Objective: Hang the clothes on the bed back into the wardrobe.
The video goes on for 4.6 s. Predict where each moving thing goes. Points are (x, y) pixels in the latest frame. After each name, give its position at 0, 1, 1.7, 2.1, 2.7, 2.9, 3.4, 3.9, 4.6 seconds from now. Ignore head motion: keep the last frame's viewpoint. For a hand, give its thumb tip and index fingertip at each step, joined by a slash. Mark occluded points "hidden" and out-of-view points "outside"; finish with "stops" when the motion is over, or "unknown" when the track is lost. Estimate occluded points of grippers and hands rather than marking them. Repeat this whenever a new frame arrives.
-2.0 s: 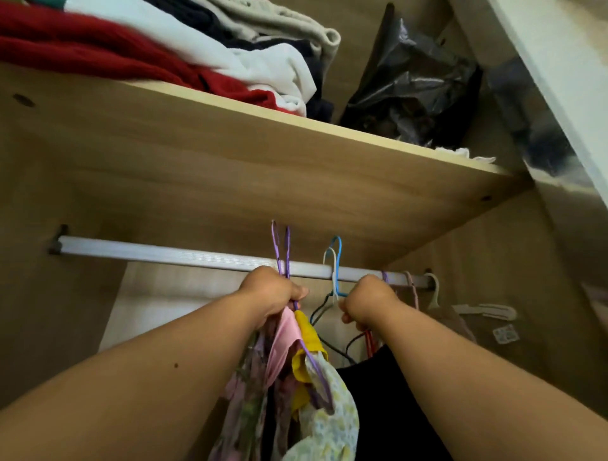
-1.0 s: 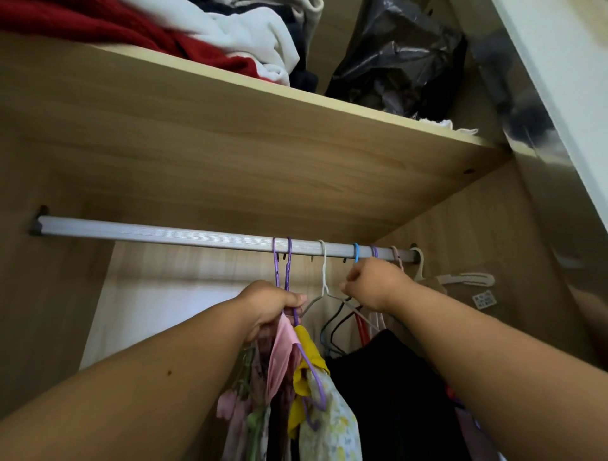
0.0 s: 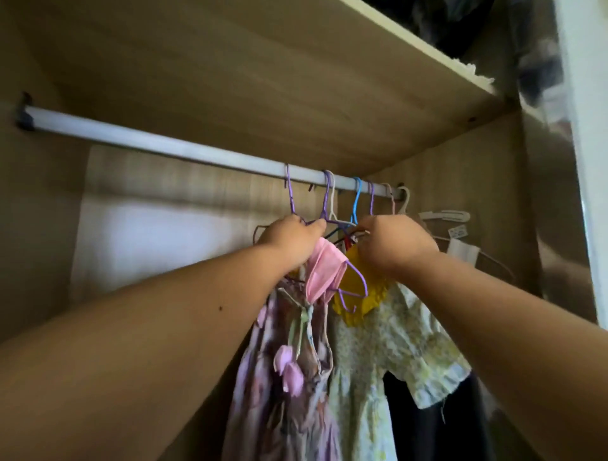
pale green dress with yellow collar: (380, 347) outside hidden hidden hidden hidden hidden hidden hidden

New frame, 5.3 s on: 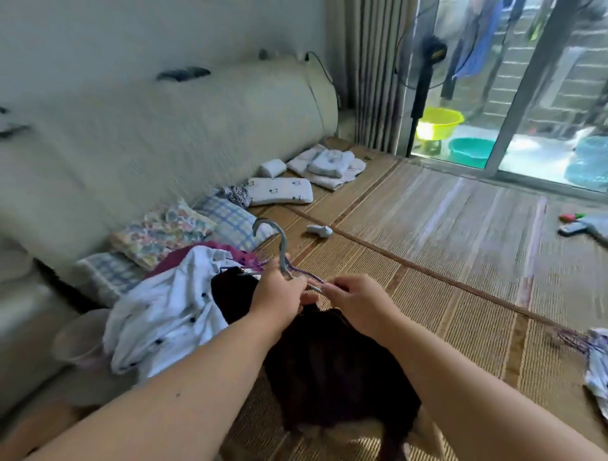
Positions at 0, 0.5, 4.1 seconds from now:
dark brown striped trousers on blue hanger: (328, 366) (215, 394) hidden
left hand: (303, 275)/(299, 258) (67, 298)/(44, 287) unknown
right hand: (320, 283)/(323, 300) (109, 297)/(129, 321) unknown

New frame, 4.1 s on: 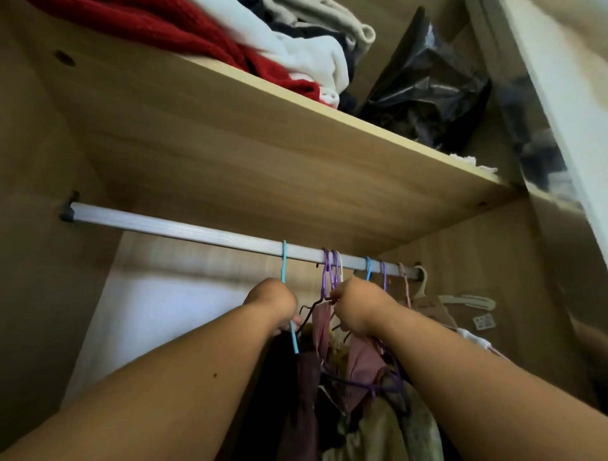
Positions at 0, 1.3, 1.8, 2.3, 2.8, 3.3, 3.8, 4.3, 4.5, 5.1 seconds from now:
dark brown striped trousers on blue hanger: (285, 404) outside stops
khaki garment on purple hanger: (375, 428) outside stops

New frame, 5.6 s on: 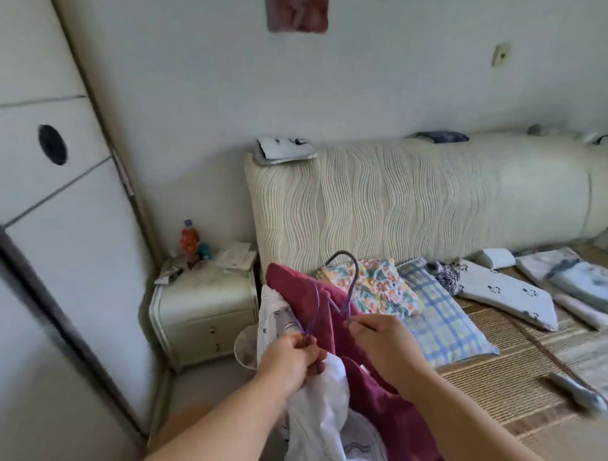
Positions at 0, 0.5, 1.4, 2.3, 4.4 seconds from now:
white buttoned jacket on hanger: (313, 409) outside outside hidden hidden
magenta top on purple hanger: (371, 390) (276, 460) outside hidden hidden
left hand: (318, 352)/(318, 349) outside unknown
right hand: (348, 323)/(345, 334) (100, 439)/outside unknown

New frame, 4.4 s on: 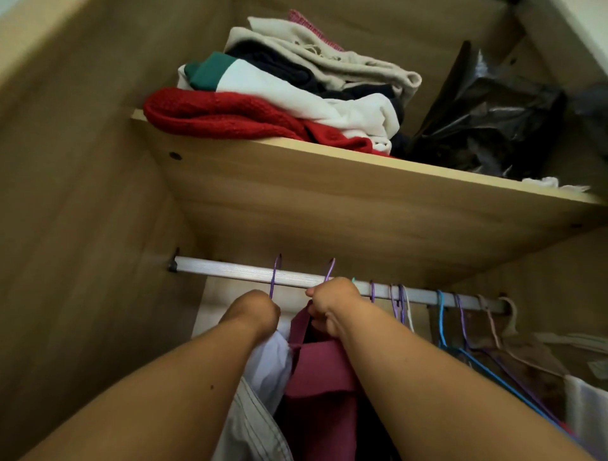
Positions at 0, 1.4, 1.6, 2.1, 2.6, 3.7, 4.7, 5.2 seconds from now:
white buttoned jacket on hanger: (255, 404) outside outside outside hidden hidden hidden hidden
magenta top on purple hanger: (321, 394) (393, 458) outside outside hidden hidden hidden hidden
left hand: (268, 303)/(263, 312) (322, 333)/(311, 358) (345, 330)/(315, 327) unknown
right hand: (310, 304)/(308, 291) (365, 333)/(357, 318) (360, 316)/(355, 314) unknown

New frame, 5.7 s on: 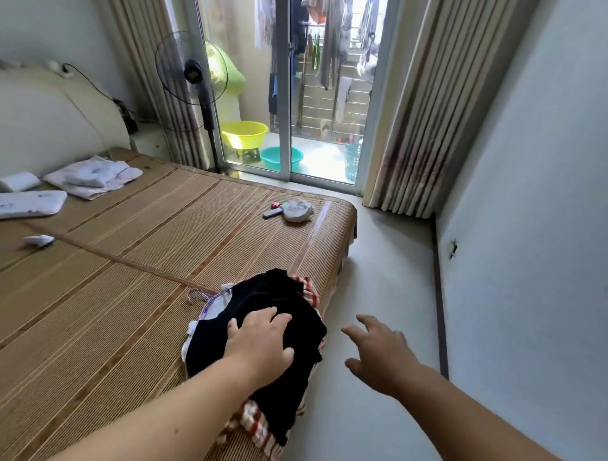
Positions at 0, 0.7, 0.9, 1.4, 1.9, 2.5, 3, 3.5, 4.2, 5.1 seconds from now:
bunch of black, plaid and white tops on hangers: (261, 352) (261, 352) (261, 352) (261, 352) (260, 330) (239, 318) (224, 298) (174, 352) hidden hidden
left hand: (293, 343)/(289, 307) (227, 247)/(214, 241) (230, 261)/(217, 262) (229, 292)/(227, 297) (225, 279)/(226, 287) (231, 270)/(231, 268) (211, 252)/(216, 242) (155, 284)/(169, 274) unknown
right hand: (344, 355)/(339, 321) (266, 233)/(254, 226) (256, 239)/(243, 234) (240, 283)/(230, 274) (237, 285)/(237, 285) (232, 264)/(241, 262) (214, 250)/(219, 253) (200, 283)/(195, 273) unknown

